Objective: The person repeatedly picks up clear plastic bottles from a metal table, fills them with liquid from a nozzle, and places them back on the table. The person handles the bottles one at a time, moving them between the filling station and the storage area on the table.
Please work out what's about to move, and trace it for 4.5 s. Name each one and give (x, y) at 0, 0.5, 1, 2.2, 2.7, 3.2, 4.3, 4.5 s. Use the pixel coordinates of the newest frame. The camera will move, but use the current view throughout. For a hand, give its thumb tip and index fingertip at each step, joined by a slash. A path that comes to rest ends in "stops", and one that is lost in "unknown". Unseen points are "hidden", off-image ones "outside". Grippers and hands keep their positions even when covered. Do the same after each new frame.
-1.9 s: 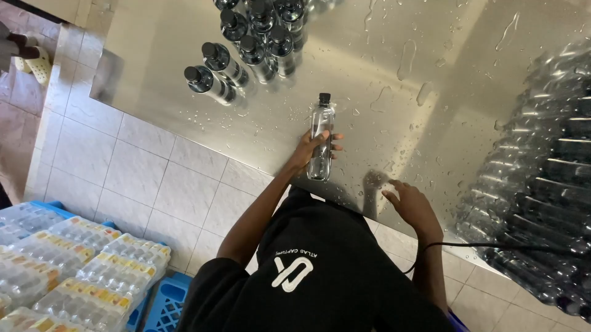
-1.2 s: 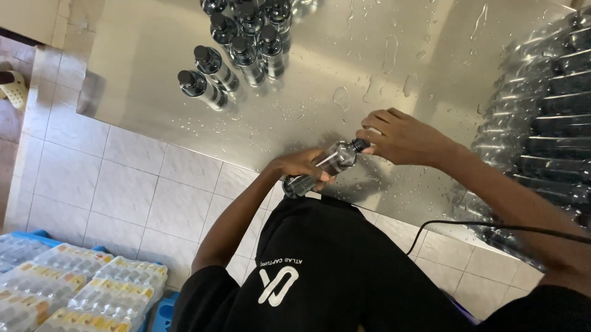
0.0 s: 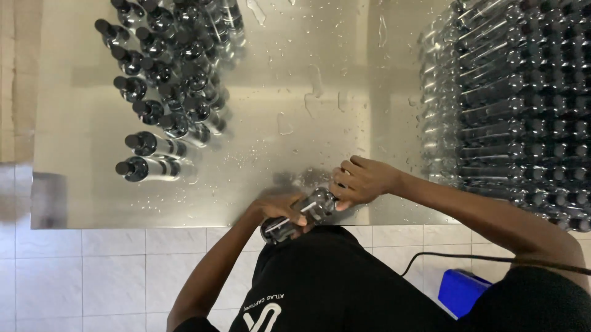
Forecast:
clear bottle with black cap: (300, 215) (331, 182) (373, 153) hidden hidden hidden hidden hidden
clear bottle with black cap: (205, 114) (205, 114) (205, 114) (205, 114) (205, 114) (205, 114) (269, 174) (283, 178)
left hand: (319, 243)/(321, 217) (354, 195)/(346, 172) (374, 149)/(389, 146) (321, 167)/(300, 153) (328, 165)/(312, 154) (295, 179)/(284, 163) (286, 185)/(273, 159) (293, 180)/(290, 174)
right hand: (339, 209)/(330, 185) (365, 167)/(373, 173) (402, 163)/(410, 170) unknown

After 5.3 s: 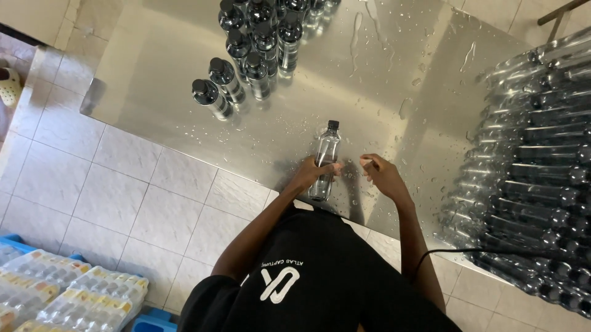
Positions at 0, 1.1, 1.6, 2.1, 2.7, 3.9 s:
clear bottle with black cap: (325, 161) (324, 184) (330, 178) (333, 184) (362, 173) (531, 93)
left hand: (338, 167)/(336, 165) (336, 198)/(333, 190) (341, 200)/(338, 169) (343, 204)/(348, 185) (361, 188)/(361, 171) (377, 176)/(376, 150)
right hand: (364, 165)/(361, 160) (359, 165)/(364, 160) (370, 177)/(368, 157) (372, 173)/(375, 161) (394, 172)/(399, 174) (559, 78)/(563, 85)

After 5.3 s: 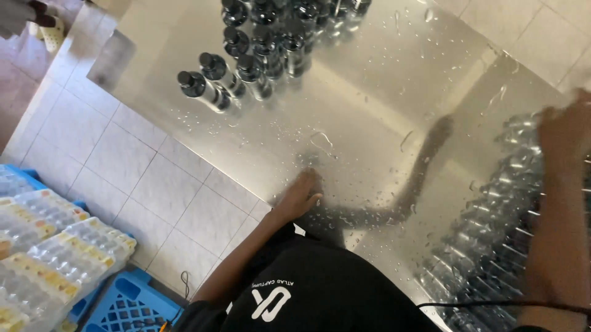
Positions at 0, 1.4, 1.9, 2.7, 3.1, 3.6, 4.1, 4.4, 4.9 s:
clear bottle with black cap: (294, 52) (304, 174) (302, 176) (313, 196) (327, 193) (340, 206) (340, 230) (363, 211) (405, 178)
left hand: (321, 195)/(321, 176) (305, 183)/(311, 181) (308, 185)/(310, 182) (306, 219)/(310, 200) (317, 209)/(328, 186) (329, 220)/(341, 199) (334, 249)/(346, 253) (361, 234)/(371, 220) (422, 178)/(435, 197)
right hand: (551, 105)/(574, 91) (316, 160)/(341, 140) (346, 181)/(357, 167) (352, 197)/(356, 181) (377, 185)/(371, 217) (381, 209)/(386, 233) (377, 239)/(394, 230) (416, 212)/(412, 230) (397, 214)/(406, 232)

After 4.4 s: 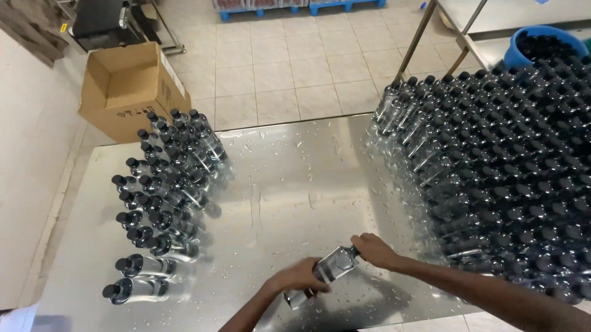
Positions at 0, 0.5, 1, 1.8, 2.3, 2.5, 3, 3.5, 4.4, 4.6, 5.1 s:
clear bottle with black cap: (323, 273) (330, 224) (357, 205) (396, 128) hidden hidden hidden hidden hidden hidden hidden
clear bottle with black cap: (172, 247) (172, 247) (172, 247) (172, 247) (172, 247) (172, 247) (168, 251) (223, 270) (281, 270) (279, 276) (282, 275)
left hand: (329, 290)/(331, 274) (331, 215)/(346, 219) (356, 228)/(347, 192) (297, 302)/(280, 286) (277, 315)/(261, 297) (249, 316)/(233, 299) (194, 327)/(178, 309) (241, 278)/(236, 257) (292, 272)/(293, 264) (290, 282)/(291, 270) (288, 290)/(283, 266)
right hand: (354, 240)/(362, 254) (347, 253)/(362, 259) (370, 193)/(373, 188) (400, 113)/(406, 112) (360, 136)/(363, 119) (254, 194)/(248, 179) (164, 249)/(168, 234) (213, 240)/(219, 234) (295, 237)/(301, 226) (287, 237)/(283, 226) (297, 241)/(319, 246)

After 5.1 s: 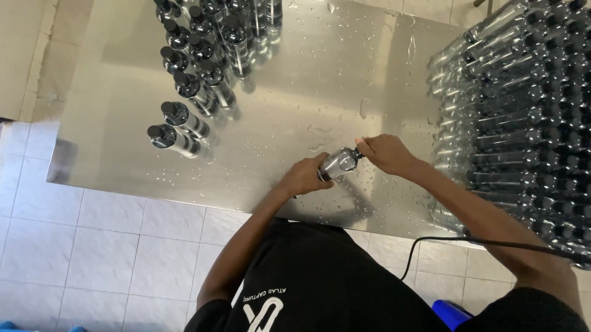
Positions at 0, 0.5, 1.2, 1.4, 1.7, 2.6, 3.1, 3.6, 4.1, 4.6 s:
clear bottle with black cap: (328, 171) (336, 195) (377, 166) (396, 141) (461, 109) (497, 75) hidden hidden hidden hidden
clear bottle with black cap: (217, 83) (217, 83) (217, 83) (217, 83) (217, 83) (217, 83) (217, 83) (225, 89) (291, 135) (325, 167)
left hand: (335, 186)/(331, 163) (355, 225)/(355, 200) (382, 162)/(394, 162) (388, 149)/(409, 135) (438, 135)/(447, 93) (308, 191)/(309, 166) (271, 190)/(264, 166) (248, 182)/(237, 161) (300, 163)/(289, 137) (323, 185)/(323, 159)
right hand: (356, 143)/(371, 155) (372, 194)/(377, 167) (397, 186)/(408, 197) (444, 136)/(432, 145) (486, 95)/(490, 97) (513, 53)/(535, 57) (274, 82)/(274, 62) (233, 96)/(225, 74) (289, 141)/(298, 112) (351, 159)/(362, 164)

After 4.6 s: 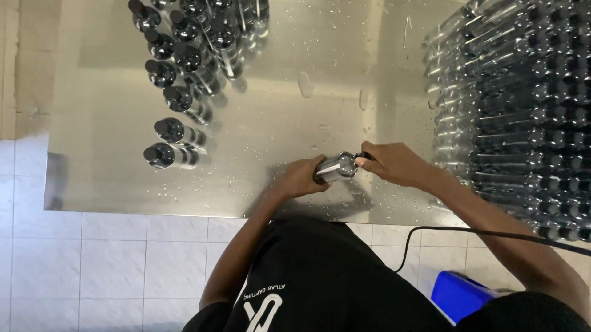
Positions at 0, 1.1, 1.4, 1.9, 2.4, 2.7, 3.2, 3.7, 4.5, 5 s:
clear bottle with black cap: (331, 170) (369, 203) (375, 173) (433, 137) (493, 79) (499, 77) hidden hidden hidden hidden
clear bottle with black cap: (226, 48) (226, 48) (226, 48) (226, 48) (226, 48) (226, 48) (226, 48) (226, 66) (319, 159) (323, 161)
left hand: (330, 188)/(327, 160) (373, 224)/(369, 220) (373, 172)/(381, 168) (402, 162)/(421, 119) (324, 182)/(318, 153) (310, 185)/(316, 174) (285, 198)/(271, 172) (263, 194)/(249, 170) (334, 160)/(328, 160) (337, 162)/(332, 158)
right hand: (357, 161)/(369, 162) (418, 170)/(417, 190) (396, 181)/(404, 192) (459, 128)/(456, 133) (507, 64)/(518, 67) (516, 62)/(526, 61) (320, 54)/(322, 35) (230, 58)/(230, 40) (387, 122)/(383, 124) (391, 156)/(387, 155)

